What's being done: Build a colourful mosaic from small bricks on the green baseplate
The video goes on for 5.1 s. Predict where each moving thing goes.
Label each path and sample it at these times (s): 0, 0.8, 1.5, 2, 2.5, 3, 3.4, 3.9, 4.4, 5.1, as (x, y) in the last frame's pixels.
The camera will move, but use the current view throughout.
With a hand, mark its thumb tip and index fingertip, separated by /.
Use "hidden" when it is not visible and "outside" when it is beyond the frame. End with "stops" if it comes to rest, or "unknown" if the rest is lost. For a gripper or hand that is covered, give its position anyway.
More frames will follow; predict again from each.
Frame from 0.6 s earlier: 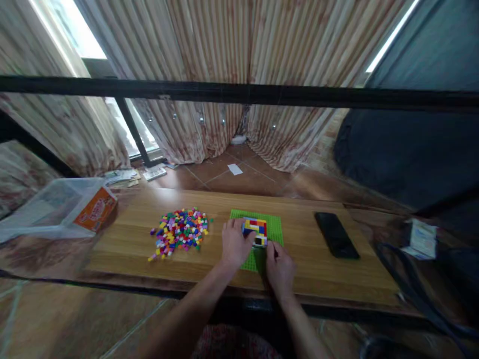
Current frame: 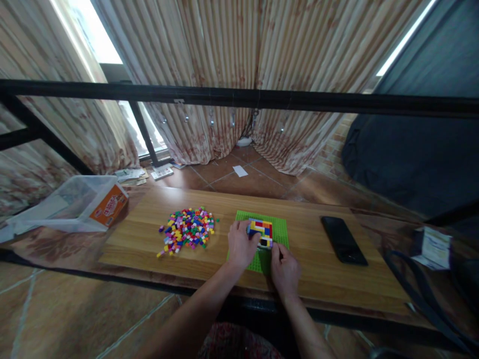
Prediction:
small green brick: hidden hidden (249, 239) (260, 236) (260, 235) (261, 234) (261, 233) hidden hidden hidden
left hand: (257, 234)/(253, 224) (211, 233)/(215, 235) (248, 243)/(252, 244) (258, 241)/(262, 243) (256, 239)/(261, 237) (261, 238)/(261, 236) (260, 237)/(261, 239) (243, 247)/(246, 247) (160, 256)/(160, 254) (167, 255)/(169, 256)

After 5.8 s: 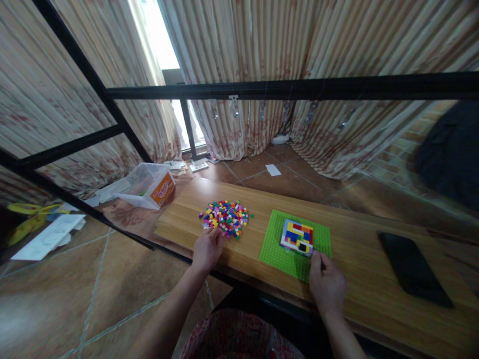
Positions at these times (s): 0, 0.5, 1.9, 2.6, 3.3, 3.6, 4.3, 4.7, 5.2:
small yellow brick: (221, 232) (224, 235) (297, 238) (299, 238) hidden hidden hidden hidden hidden
small yellow brick: hidden hidden (205, 233) (205, 233) (205, 233) (205, 233) (203, 231) (211, 227) (282, 233)
left hand: (221, 234)/(223, 237) (226, 236)/(226, 238) (293, 245)/(300, 236) (295, 244)/(300, 234) (227, 250)/(231, 242) (204, 246)/(203, 239) (205, 235)/(206, 233) (216, 234)/(216, 231) (282, 236)/(281, 231)
right hand: (315, 254)/(310, 257) (315, 253)/(309, 256) (317, 250)/(307, 254) (301, 244)/(306, 253) (313, 253)/(310, 253) stops

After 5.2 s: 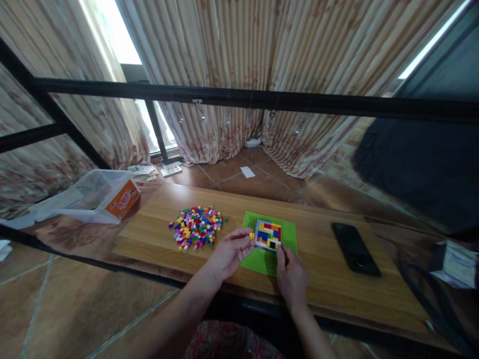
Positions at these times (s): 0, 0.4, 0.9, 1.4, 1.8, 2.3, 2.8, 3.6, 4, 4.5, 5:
small yellow brick: (252, 235) (260, 239) (267, 230) hidden hidden hidden hidden hidden hidden hidden hidden
left hand: (253, 239)/(252, 234) (260, 243)/(262, 240) (262, 238)/(269, 235) (264, 236)/(269, 232) (268, 235)/(273, 230) (263, 237)/(263, 221) (265, 239)/(263, 220) (251, 255)/(256, 243) (237, 264)/(242, 255) (202, 260)/(207, 257) (197, 251)/(197, 251)
right hand: (280, 249)/(278, 248) (280, 249)/(277, 247) (280, 249)/(277, 247) (280, 249)/(277, 247) (281, 249)/(277, 247) (279, 240)/(276, 249) (269, 234)/(277, 246) (280, 249)/(277, 249) (268, 253)/(276, 250) stops

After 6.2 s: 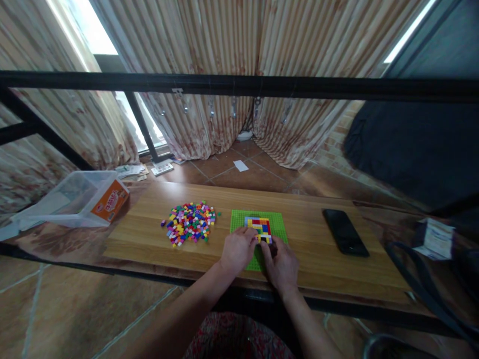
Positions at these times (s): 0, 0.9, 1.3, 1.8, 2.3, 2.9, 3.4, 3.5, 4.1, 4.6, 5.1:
small pink brick: hidden hidden hidden hidden (178, 246) (212, 244) (243, 242) (253, 240) stops
left hand: (255, 239)/(256, 240) (257, 242)/(259, 244) (258, 243)/(260, 245) (224, 251)/(231, 247) (177, 251)/(181, 248) (196, 242)/(197, 244) (243, 243)/(246, 244) (251, 240)/(254, 242) (254, 239)/(255, 238) (255, 244)/(258, 243) (229, 245)/(236, 240)

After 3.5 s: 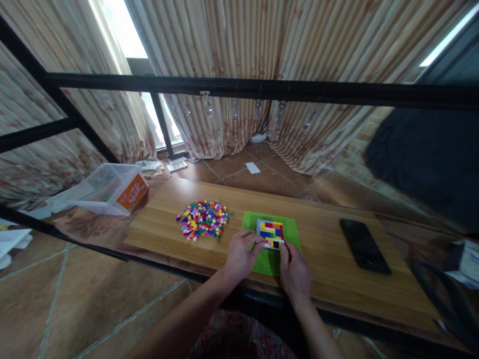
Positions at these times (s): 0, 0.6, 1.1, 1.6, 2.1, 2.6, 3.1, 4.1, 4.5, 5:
small pink brick: hidden hidden hidden hidden hidden (194, 238) (217, 245) (269, 242) stops
left hand: (263, 243)/(266, 244) (266, 241)/(267, 241) (267, 247)/(270, 246) (241, 245)/(249, 241) (195, 248)/(200, 247) (196, 241)/(197, 240) (216, 248)/(217, 251) (268, 244)/(270, 247) (268, 246)/(268, 247) (265, 245)/(266, 246)

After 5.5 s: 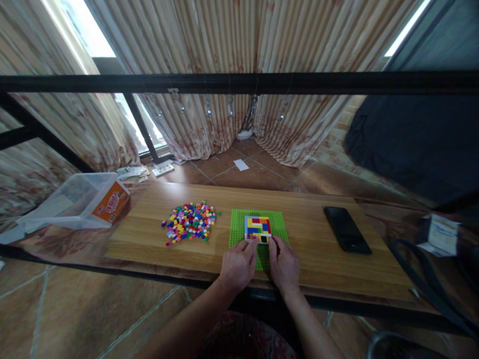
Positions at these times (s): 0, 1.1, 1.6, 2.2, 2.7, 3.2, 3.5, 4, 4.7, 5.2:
small red brick: (168, 243) (168, 243) (168, 243) (168, 243) (168, 243) (168, 243) (168, 243) (168, 243) (168, 238) (178, 234)
left hand: (254, 252)/(259, 241) (242, 246)/(248, 245) (244, 243)/(250, 239) (249, 241)/(253, 241) (254, 241)/(257, 242) (255, 242)/(257, 247) (255, 243)/(256, 248) (218, 249)/(225, 243) (179, 242)/(182, 235) (186, 235)/(188, 237)

